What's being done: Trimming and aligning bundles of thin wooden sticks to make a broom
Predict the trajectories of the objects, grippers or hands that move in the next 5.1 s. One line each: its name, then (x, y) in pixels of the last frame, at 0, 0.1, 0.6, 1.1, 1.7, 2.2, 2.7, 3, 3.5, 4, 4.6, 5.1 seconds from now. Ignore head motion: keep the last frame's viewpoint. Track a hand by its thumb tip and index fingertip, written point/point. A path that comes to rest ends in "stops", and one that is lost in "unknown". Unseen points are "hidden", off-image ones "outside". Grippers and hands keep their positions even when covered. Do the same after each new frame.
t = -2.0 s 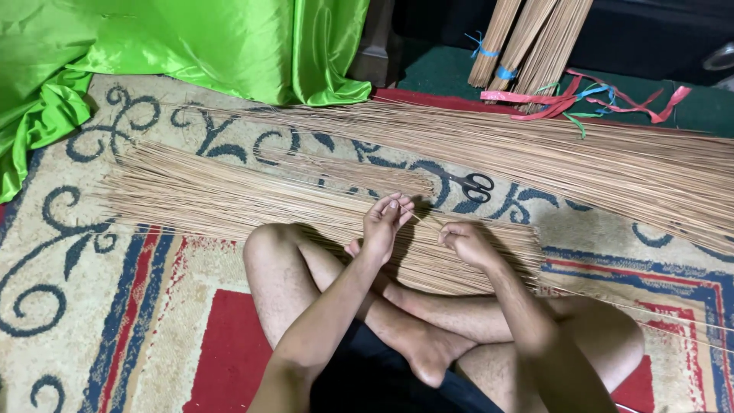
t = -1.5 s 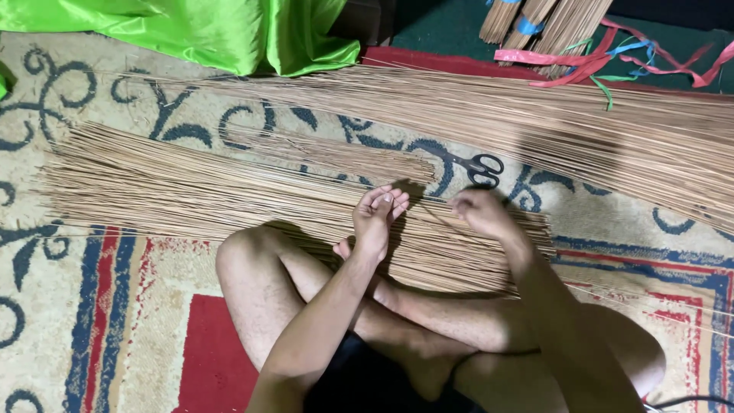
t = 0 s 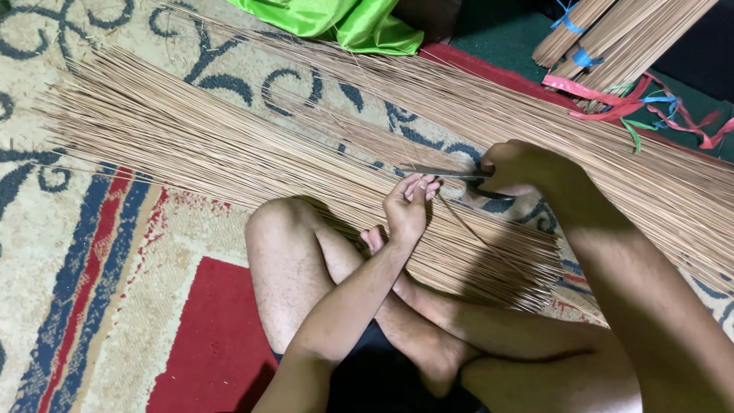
black-handled scissors: (470, 176) (466, 173) (466, 172) (464, 173) (457, 171) (507, 180) stops
thin wooden stick: (456, 243) (453, 241) (453, 240) (454, 240) (459, 253) (488, 258) (516, 256) (553, 283) (598, 313) (575, 297) (488, 253) (473, 247)
left hand: (423, 184)/(422, 173) (424, 184)/(423, 171) (425, 183)/(425, 170) (426, 184)/(425, 172) (420, 186)/(420, 175) (420, 187)/(420, 177) (412, 187)/(410, 178) (383, 174)/(380, 165) (455, 251)/(473, 232) (412, 222)/(411, 211) (424, 242)/(435, 234) (446, 260)/(460, 248)
right hand: (475, 196)/(488, 189) (475, 193)/(487, 186) (472, 194)/(485, 186) (467, 195)/(485, 182) (471, 189)/(483, 175) (517, 199)/(522, 190) (476, 224)/(468, 220) (495, 250)/(488, 247) (474, 250)/(474, 248) (521, 270)/(519, 268) (504, 272)/(504, 267) (480, 258)/(480, 256)

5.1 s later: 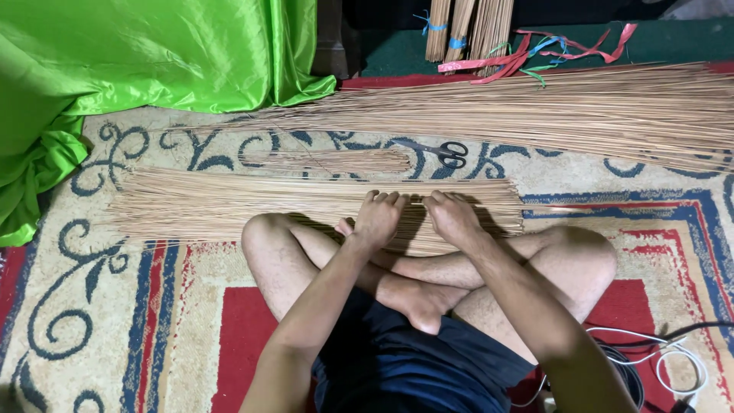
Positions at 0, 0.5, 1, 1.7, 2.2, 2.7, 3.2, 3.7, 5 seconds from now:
left hand: (393, 215)/(401, 202) (362, 212)/(370, 206) (365, 212)/(373, 207) (367, 203)/(365, 193) (329, 188)/(325, 174) (327, 175)/(328, 171) (352, 186)/(354, 170) (356, 182)/(354, 169) (362, 178)/(368, 164)
right hand: (429, 209)/(430, 208) (453, 210)/(448, 202) (452, 209)/(451, 204) (449, 214)/(450, 202) (400, 209)/(399, 201) (364, 191)/(362, 184) (360, 177)/(360, 172) (393, 162)/(392, 154) (394, 166)/(390, 160)

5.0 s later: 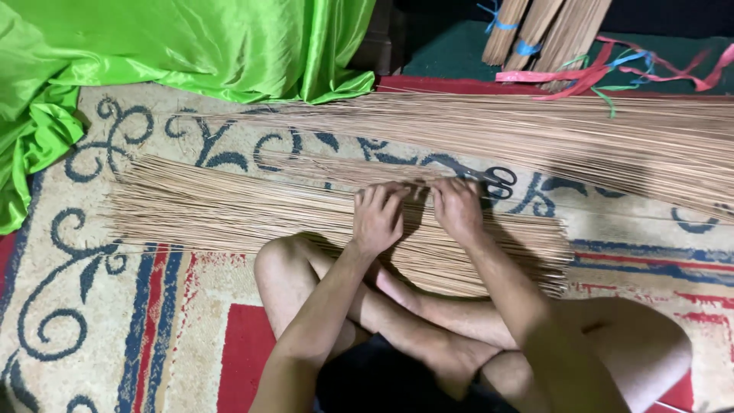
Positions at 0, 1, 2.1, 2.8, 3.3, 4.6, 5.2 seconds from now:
left hand: (398, 208)/(408, 194) (428, 256)/(434, 252) (409, 251)/(419, 242) (404, 257)/(422, 236) (400, 244)/(409, 237) (446, 233)/(457, 229) (443, 236)/(453, 232)
right hand: (434, 193)/(431, 185) (473, 264)/(472, 261) (480, 263)/(474, 256) (487, 260)/(484, 253) (487, 256)/(486, 251) (575, 247)/(566, 242) (569, 250)/(563, 242)

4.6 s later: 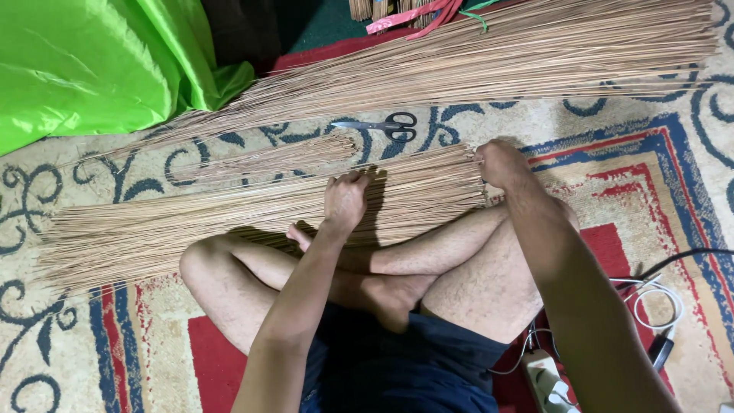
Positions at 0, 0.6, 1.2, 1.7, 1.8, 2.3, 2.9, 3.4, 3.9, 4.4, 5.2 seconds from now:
thin wooden stick: hidden hidden (284, 188) (272, 206) (271, 211) (272, 207) (269, 204) (270, 207) (309, 204) (316, 204) (398, 196)
left hand: (361, 190)/(370, 183) (359, 194)/(368, 187) (337, 180)/(344, 175) (331, 186)/(334, 185) (332, 189)/(335, 188) (334, 196)/(337, 194) (338, 190)/(340, 193) (348, 197)/(348, 201) (324, 208)/(331, 204) (343, 209)/(350, 206) (342, 212)/(350, 205)
right hand: (483, 166)/(476, 164) (479, 170)/(474, 165) (479, 149)/(478, 136) (472, 146)/(476, 137) (473, 147)/(477, 138) (475, 146)/(479, 138) (465, 151)/(477, 139) (406, 177)/(406, 159) (401, 199)/(397, 199) (370, 204)/(369, 203) (383, 203)/(382, 202)

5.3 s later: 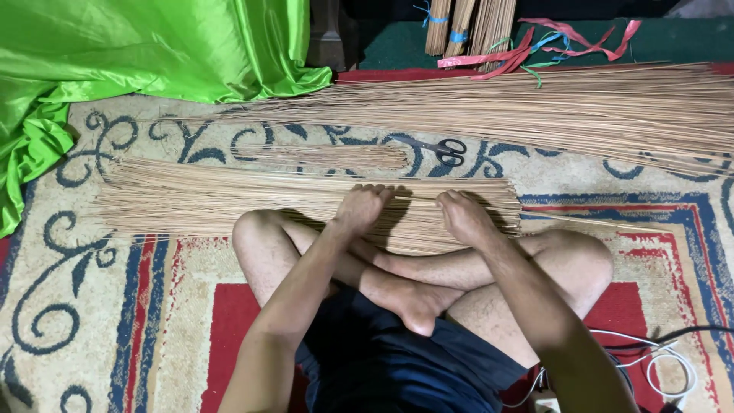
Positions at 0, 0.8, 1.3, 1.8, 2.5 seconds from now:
thin wooden stick: (459, 204) (492, 209) (510, 217) (494, 210) (461, 205)
left hand: (381, 206)/(387, 200) (375, 200)/(383, 190) (380, 202)/(383, 200) (361, 198)/(350, 190) (345, 170)/(348, 160)
right hand: (442, 209)/(439, 208) (450, 209)/(450, 211) (446, 216)/(447, 216) (407, 197)/(403, 197) (438, 158)/(439, 158)

